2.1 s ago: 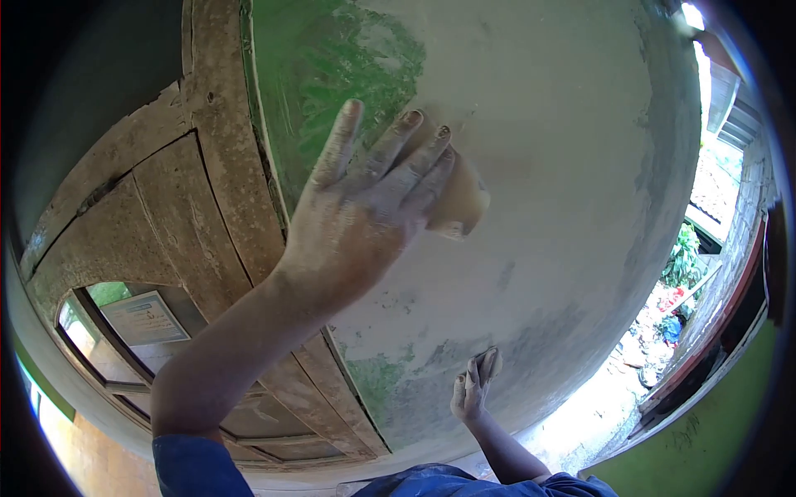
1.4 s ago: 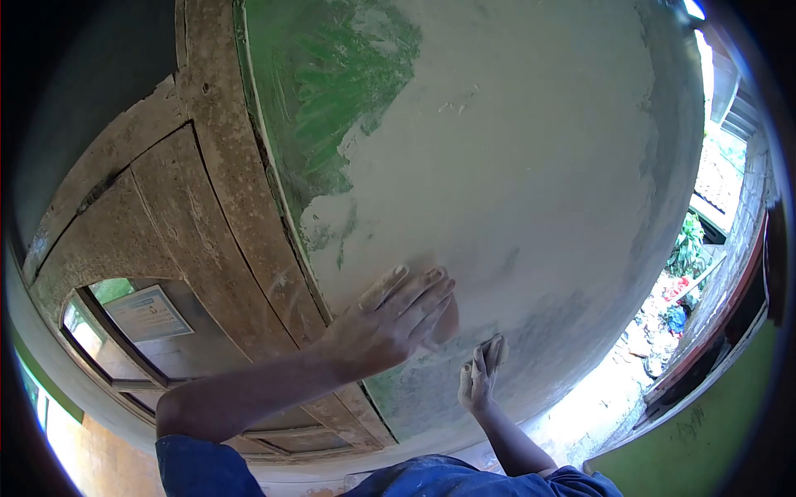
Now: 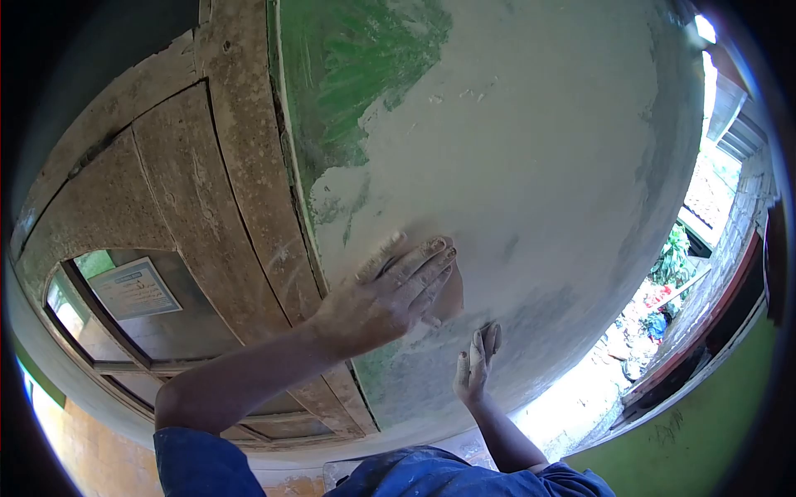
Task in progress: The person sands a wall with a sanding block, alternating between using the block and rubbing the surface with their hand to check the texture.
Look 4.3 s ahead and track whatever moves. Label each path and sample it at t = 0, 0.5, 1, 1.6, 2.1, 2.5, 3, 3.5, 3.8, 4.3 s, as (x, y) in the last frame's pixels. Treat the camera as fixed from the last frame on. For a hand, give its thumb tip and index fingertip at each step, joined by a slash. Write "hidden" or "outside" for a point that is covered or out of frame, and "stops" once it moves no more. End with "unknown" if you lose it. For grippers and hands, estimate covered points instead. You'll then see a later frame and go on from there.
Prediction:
curved dusty sandpaper sheet: (443, 291) (445, 266) (467, 211) (490, 156) (466, 207) (445, 202) (440, 242) (439, 286) (468, 175) (458, 229)
left hand: (414, 299)/(454, 267) (397, 266)/(445, 249) (422, 211)/(478, 187) (438, 164)/(483, 130) (424, 224)/(468, 190) (398, 219)/(447, 179) (409, 259)/(446, 221) (403, 296)/(444, 274) (409, 206)/(470, 176) (420, 239)/(464, 212)

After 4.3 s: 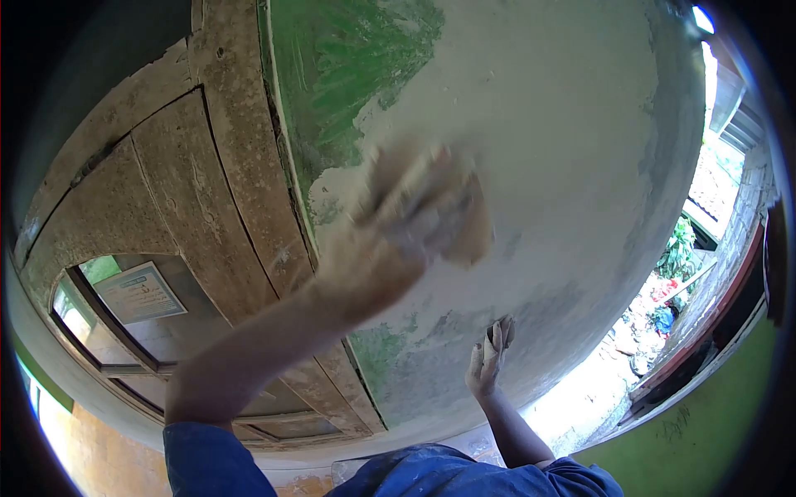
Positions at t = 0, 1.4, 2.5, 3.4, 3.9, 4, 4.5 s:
curved dusty sandpaper sheet: (463, 224) (322, 346) stops
small folded sandpaper piece: (504, 333) (523, 150) (538, 168) (582, 91) (583, 90) (523, 115) (462, 202)
left hand: (424, 235)/(468, 207) (316, 355)/(311, 343) (314, 355)/(310, 343) (316, 356)/(312, 343) stops
right hand: (479, 344)/(494, 324) (507, 188)/(492, 177) (551, 181)/(540, 142) (553, 118)/(553, 97) (562, 118)/(566, 86) (519, 156)/(525, 123) (544, 171)/(544, 133)

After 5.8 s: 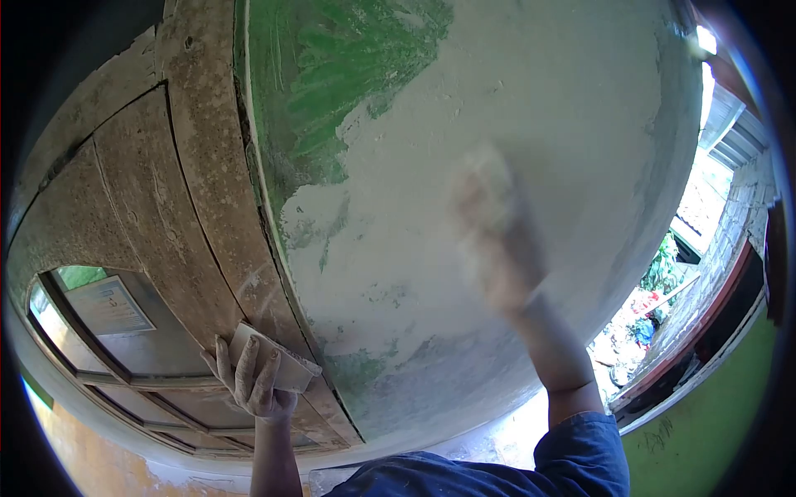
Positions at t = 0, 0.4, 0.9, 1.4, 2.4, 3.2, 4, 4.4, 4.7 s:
small folded sandpaper piece: (488, 174) (560, 140) (501, 163) (458, 190) (539, 134) (433, 215) (501, 136) (582, 85) (569, 94)
right hand: (477, 219)/(469, 193) (553, 174)/(562, 143) (488, 218)/(480, 180) (453, 229)/(447, 210) (544, 164)/(548, 132) (570, 141)/(568, 112) (530, 159)/(524, 136) (570, 117)/(567, 97) (570, 136)/(562, 98)

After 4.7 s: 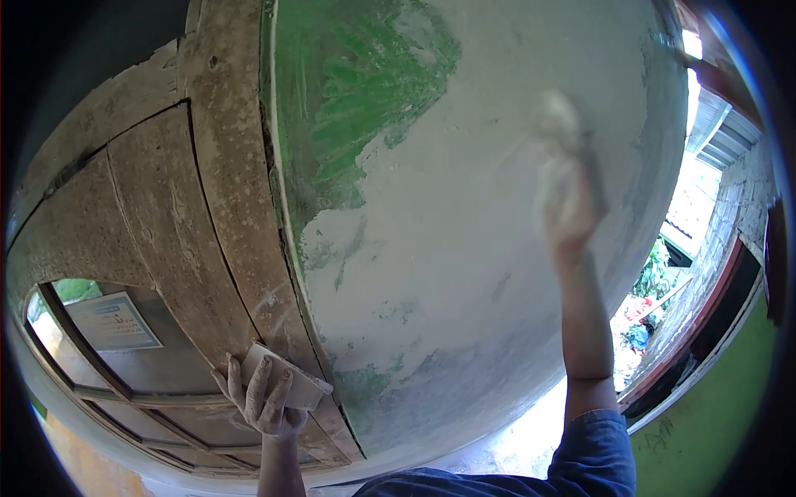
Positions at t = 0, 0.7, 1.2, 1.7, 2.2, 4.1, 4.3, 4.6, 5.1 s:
curved dusty sandpaper sheet: (289, 379) (288, 378) (291, 381) (296, 428) (355, 418) (313, 421) stops
small folded sandpaper piece: (560, 121) (467, 200) (426, 249) (480, 201) (410, 358) (578, 179) (480, 257) (562, 188) (524, 223)
left hand: (294, 396)/(288, 374) (299, 405)/(286, 372) (300, 407)/(289, 377) (297, 435)/(285, 438) (360, 400)/(369, 403) (303, 383)/(322, 374) (305, 383)/(323, 373) (305, 381)/(323, 374) (300, 390)/(322, 373)
right hand: (561, 160)/(553, 124) (484, 247)/(486, 216) (521, 196)/(519, 172) (487, 236)/(478, 222) (428, 386)/(421, 378) (566, 187)/(574, 161) (491, 269)/(489, 252) (536, 204)/(543, 199) (522, 261)/(514, 233)

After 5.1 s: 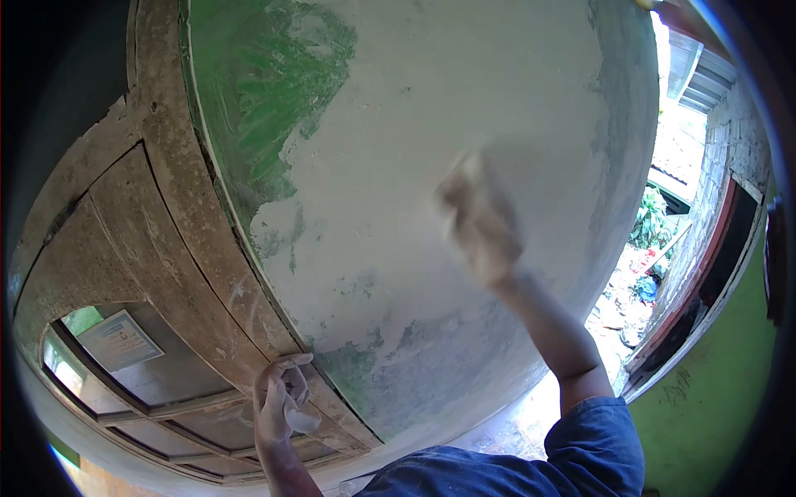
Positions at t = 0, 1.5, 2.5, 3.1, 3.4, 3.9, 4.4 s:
curved dusty sandpaper sheet: (298, 405) (277, 364) stops
small folded sandpaper piece: (463, 180) (462, 122) (433, 36) (335, 158) (402, 52) (370, 86) (328, 172)
left hand: (282, 373)/(304, 356) (293, 372)/(283, 369) stops
right hand: (467, 218)/(455, 193) (456, 156)/(456, 152) (416, 81)/(410, 52) (337, 197)/(323, 183) (382, 118)/(369, 93) (368, 128)/(363, 112) (329, 213)/(334, 212)

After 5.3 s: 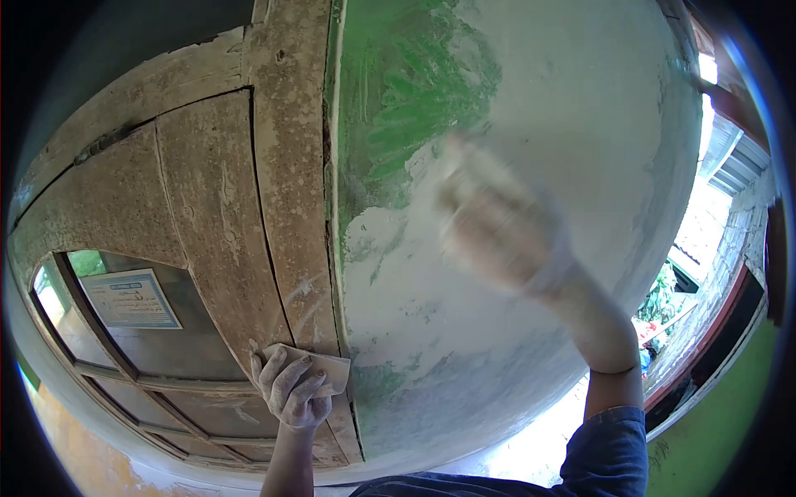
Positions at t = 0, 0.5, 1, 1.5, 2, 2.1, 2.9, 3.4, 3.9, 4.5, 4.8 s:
small folded sandpaper piece: (455, 171) (425, 209) (427, 236) (441, 212) (474, 182) (537, 120) (474, 158) (511, 127) (562, 83) (533, 76) (555, 52)
right hand: (436, 219)/(441, 212) (425, 239)/(431, 234) (424, 254)/(437, 252) (440, 244)/(435, 243) (468, 218)/(468, 211) (505, 168)/(511, 157) (463, 184)/(477, 203) (495, 154)/(497, 163) (545, 107)/(552, 105) (501, 71)/(494, 47) (522, 41)/(518, 22)

